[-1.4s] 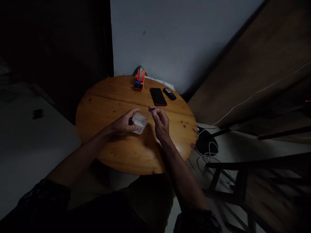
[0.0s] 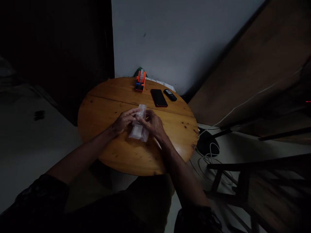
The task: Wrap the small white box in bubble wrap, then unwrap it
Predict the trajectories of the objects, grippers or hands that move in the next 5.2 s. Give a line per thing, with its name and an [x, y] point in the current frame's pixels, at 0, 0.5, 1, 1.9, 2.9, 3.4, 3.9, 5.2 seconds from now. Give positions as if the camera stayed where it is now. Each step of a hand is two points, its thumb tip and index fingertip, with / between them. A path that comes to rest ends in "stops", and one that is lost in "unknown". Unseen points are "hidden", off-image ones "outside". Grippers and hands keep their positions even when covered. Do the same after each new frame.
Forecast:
small white box: [138, 131] [143, 128] [143, 126] hidden [177, 127] [179, 128] [179, 128] [143, 126]
bubble wrap sheet: [139, 124] [146, 119] [145, 116] [143, 123] [137, 125] [137, 123] [140, 122] [135, 121]
left hand: [137, 119]/[142, 110] [140, 119]/[137, 111] [129, 115]/[129, 113] unknown
right hand: [141, 115]/[145, 113] [155, 111]/[155, 114] [161, 111]/[161, 113] [153, 136]/[150, 144] [176, 130]/[181, 124] [137, 129]/[138, 125] [149, 131]/[150, 124] [142, 129]/[144, 125]

